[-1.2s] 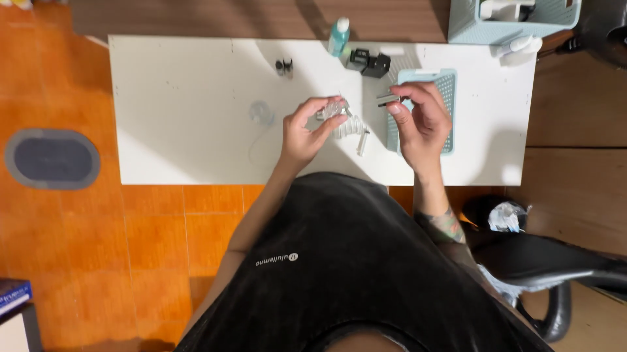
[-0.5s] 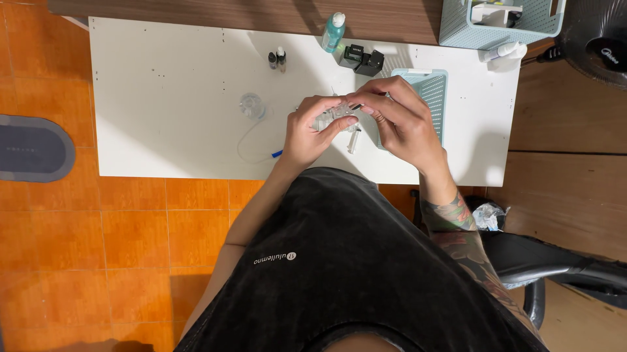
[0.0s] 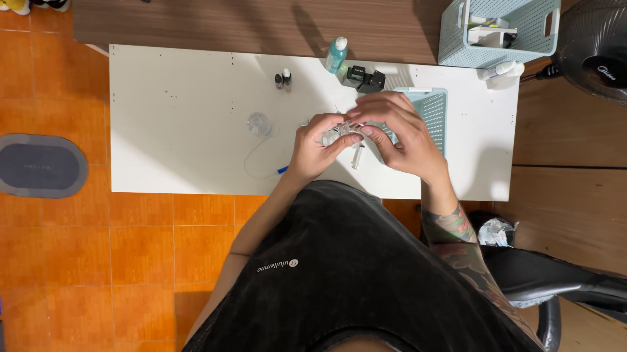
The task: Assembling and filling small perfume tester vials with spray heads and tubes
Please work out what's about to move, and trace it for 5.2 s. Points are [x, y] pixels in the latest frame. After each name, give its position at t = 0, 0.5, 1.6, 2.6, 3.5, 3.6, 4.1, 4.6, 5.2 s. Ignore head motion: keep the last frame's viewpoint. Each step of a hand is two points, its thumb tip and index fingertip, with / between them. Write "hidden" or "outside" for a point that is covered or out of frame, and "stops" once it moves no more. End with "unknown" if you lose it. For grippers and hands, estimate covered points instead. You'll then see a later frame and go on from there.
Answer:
clear glass vial: [338, 132] [349, 133] [360, 135] [417, 109] stops
silver spray head: [356, 125] [361, 128] [365, 136] hidden hidden hidden hidden hidden hidden
small plastic syringe: [358, 155] [358, 155] [358, 155] [358, 155] [358, 155] [358, 155] [358, 155] [364, 154] [373, 134]
thin clear tube with blue connector: [282, 170] [282, 170] [282, 170] [282, 170] hidden hidden hidden hidden [309, 132]
left hand: [360, 136]/[351, 119] [359, 144]/[354, 125] [360, 142]/[355, 129] [298, 127]/[289, 111] [308, 160]/[302, 149] [306, 161]/[296, 148] [302, 159]/[289, 155] [297, 148]/[296, 148] [325, 125]/[328, 121]
right hand: [355, 129]/[350, 120] [357, 134]/[359, 115] [358, 137]/[361, 128] [427, 114]/[427, 117] [429, 115]/[428, 103] [434, 114]/[433, 101] [354, 157]/[360, 147] [357, 160]/[367, 157] [359, 136]/[365, 122]

